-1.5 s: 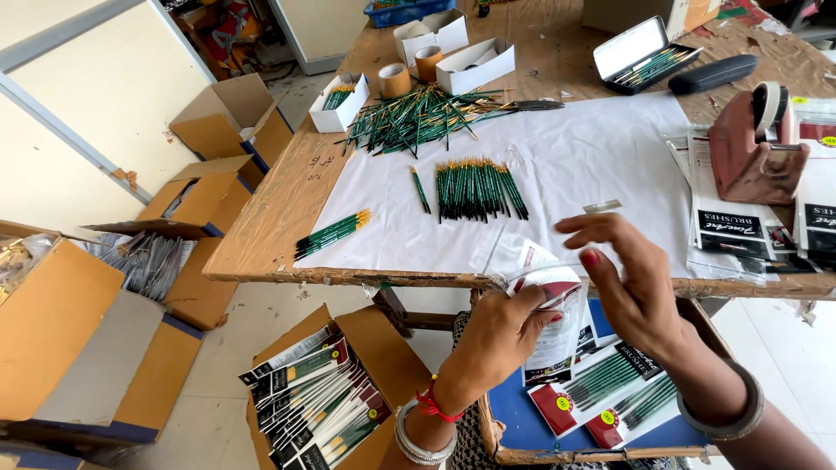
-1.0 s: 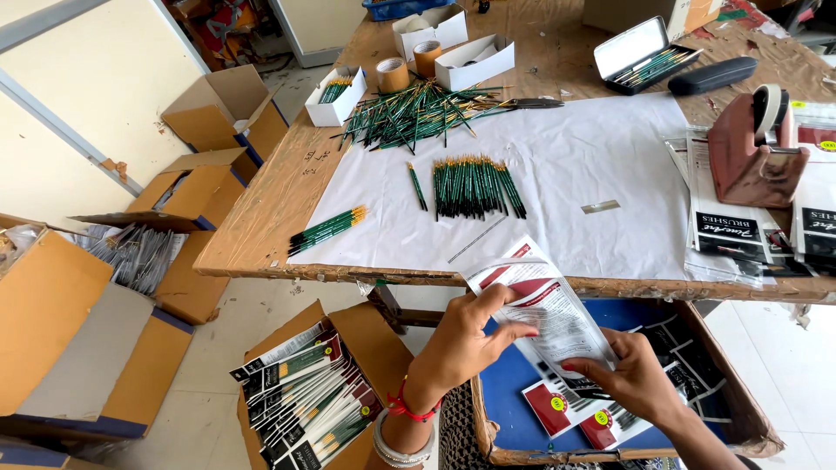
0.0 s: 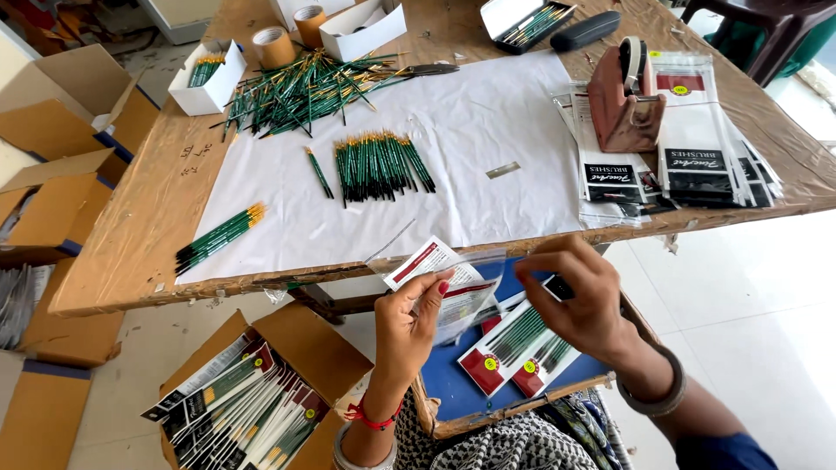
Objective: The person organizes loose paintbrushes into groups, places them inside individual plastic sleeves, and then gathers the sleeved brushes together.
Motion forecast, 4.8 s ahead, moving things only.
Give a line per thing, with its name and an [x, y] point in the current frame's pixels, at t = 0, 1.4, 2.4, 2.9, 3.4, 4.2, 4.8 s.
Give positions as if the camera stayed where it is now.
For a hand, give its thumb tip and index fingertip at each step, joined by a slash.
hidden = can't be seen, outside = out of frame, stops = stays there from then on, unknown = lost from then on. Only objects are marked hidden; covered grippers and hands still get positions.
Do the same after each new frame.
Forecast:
clear brush sleeve with printed card: [464, 303] [487, 340] [520, 295] [530, 360] stops
clear brush sleeve with printed card: [422, 269] [422, 296] [406, 312] [401, 316] [395, 337] [419, 359] [440, 366]
small bunch of green paintbrushes: [219, 238] [219, 238] [219, 238] [219, 238] [219, 238] [219, 238] [239, 234]
left hand: [441, 284]/[450, 274] [445, 320]/[446, 307] [427, 316]/[418, 307] [418, 320]/[401, 288] [398, 316]/[394, 298] [438, 364]/[437, 350] unknown
right hand: [516, 279]/[518, 261] [512, 296]/[517, 296] [519, 314]/[515, 297] unknown

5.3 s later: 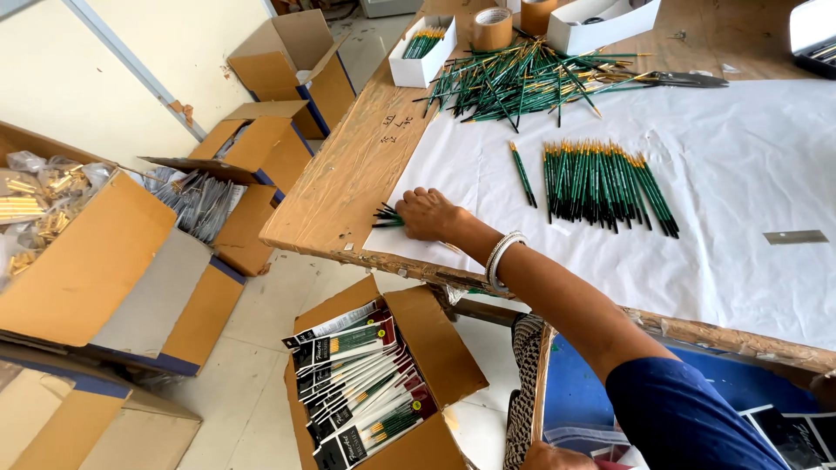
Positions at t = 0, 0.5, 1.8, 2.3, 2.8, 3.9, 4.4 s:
clear brush sleeve with printed card: [590, 446] [592, 444] [727, 417] [691, 442] [717, 430] outside outside
small bunch of green paintbrushes: [405, 218] [650, 214] [756, 368] [720, 458] [739, 450] outside outside
left hand: [592, 468]/outside outside/[604, 461] [718, 388]/[707, 359] [760, 451]/[702, 342] [706, 403]/[721, 409] [740, 454]/[743, 410] [709, 457]/[705, 446]
right hand: [409, 223]/[405, 209] [600, 232]/[610, 230] outside/[812, 291] outside [817, 447]/[819, 418] outside/[817, 438] [805, 457]/[792, 447]

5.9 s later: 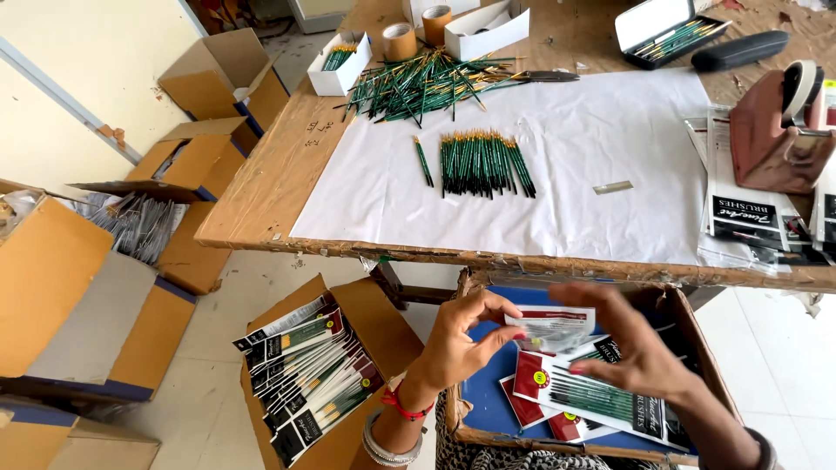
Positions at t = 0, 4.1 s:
clear brush sleeve with printed card: [550, 329] [535, 379]
small bunch of green paintbrushes: [550, 337] [532, 379]
left hand: [521, 335]/[513, 316] [464, 327]/[468, 348]
right hand: [572, 348]/[567, 308] [531, 441]/[526, 426]

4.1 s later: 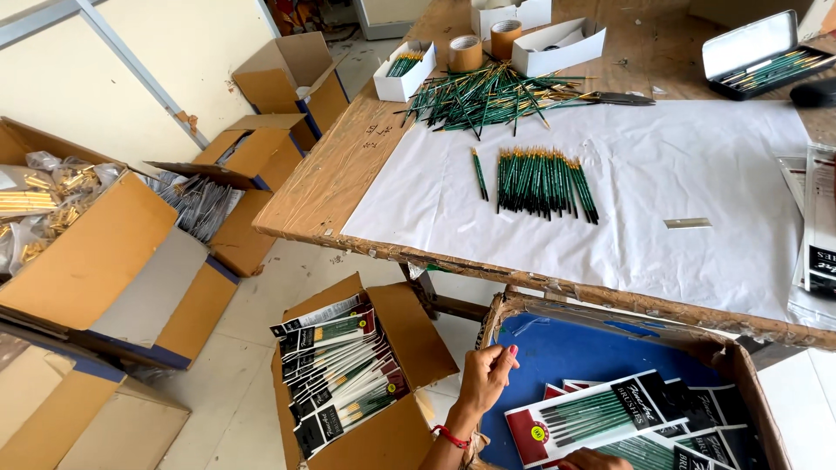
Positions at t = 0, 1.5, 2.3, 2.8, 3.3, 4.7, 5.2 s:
clear brush sleeve with printed card: [588, 418] [572, 416] [628, 318] stops
small bunch of green paintbrushes: [584, 418] [568, 417] [597, 388] stops
small flat metal blade: [687, 222] [687, 222] [660, 230] [677, 152] [716, 143] stops
large bundle of green paintbrushes: [562, 185] [562, 185] [562, 185] [562, 185] [562, 185] [653, 196] [656, 200]
row of green paintbrushes: [519, 180] [519, 180] [519, 180] [510, 169] [523, 172] [607, 187] [603, 187]
left hand: [515, 347]/[515, 370] [504, 347]/[504, 366] [440, 173]/[430, 168] [486, 184]/[472, 173] [515, 183]/[497, 170] [602, 173]/[589, 171] [590, 169]/[581, 173]
right hand: outside/[560, 466] [617, 428]/[609, 414] [659, 242]/[660, 222] [668, 180]/[675, 163] [621, 163]/[643, 174] [641, 203]/[666, 208] [643, 203]/[664, 208]

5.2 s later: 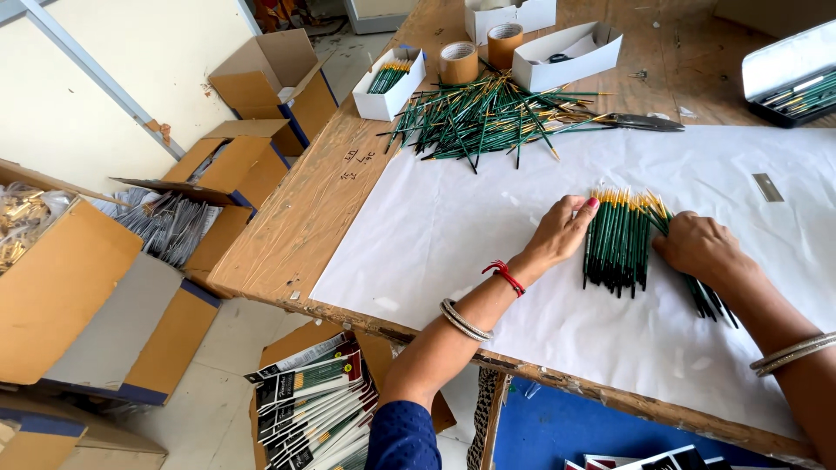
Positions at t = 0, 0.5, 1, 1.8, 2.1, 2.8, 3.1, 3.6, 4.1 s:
large bundle of green paintbrushes: [683, 257] [730, 220] [614, 276] [638, 260] [660, 245] [650, 243] [651, 245] [654, 247] [677, 244]
row of green paintbrushes: [617, 242] [621, 217] stops
left hand: [595, 201]/[583, 200] [558, 191]/[557, 208] [549, 185]/[569, 190] [563, 201]/[615, 207] [632, 290]/[632, 280] [621, 286]/[624, 275] [625, 286]/[627, 274] [628, 286]/[624, 279] [602, 228]/[610, 234]
right hand: [656, 238]/[681, 243] [675, 204]/[691, 210] [576, 312]/[566, 308] [590, 294]/[576, 289] [582, 297]/[577, 282] [578, 298]/[574, 279] [580, 299]/[577, 276] [582, 300]/[577, 286] [589, 294]/[575, 277]

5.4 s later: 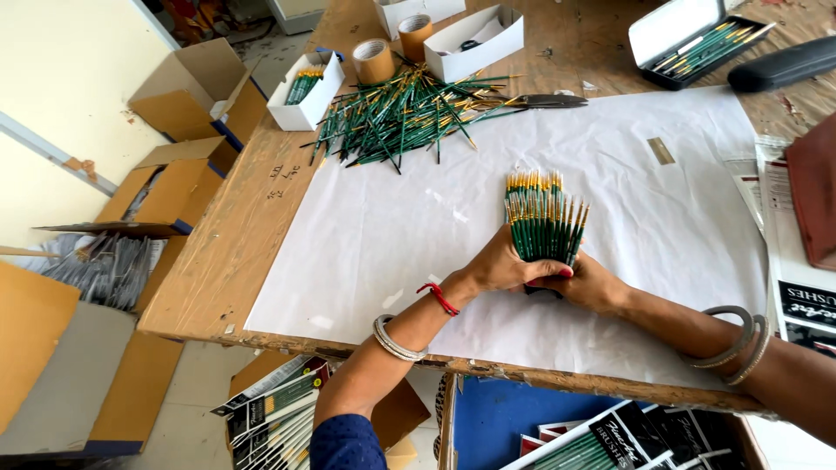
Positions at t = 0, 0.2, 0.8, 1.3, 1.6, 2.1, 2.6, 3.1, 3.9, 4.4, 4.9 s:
large bundle of green paintbrushes: [545, 240] [549, 242] [557, 238] [560, 237] [561, 236] [558, 237] [555, 241] [547, 241] [542, 231] stops
left hand: [566, 271]/[574, 249] [567, 267]/[576, 246] [561, 244]/[574, 241] [571, 268]/[572, 253] [572, 267]/[574, 255] [565, 249]/[561, 258] [570, 271]/[573, 254] [567, 270]/[580, 255] [495, 191]/[520, 191] [527, 206]/[527, 203] [514, 204]/[520, 219]
right hand: [536, 282]/[528, 272] [536, 282]/[529, 270] [540, 274]/[530, 270] [545, 277]/[534, 275] [547, 276]/[534, 274] [540, 277]/[529, 277] [535, 279]/[523, 278] [533, 280]/[522, 275] [527, 269]/[516, 261] stops

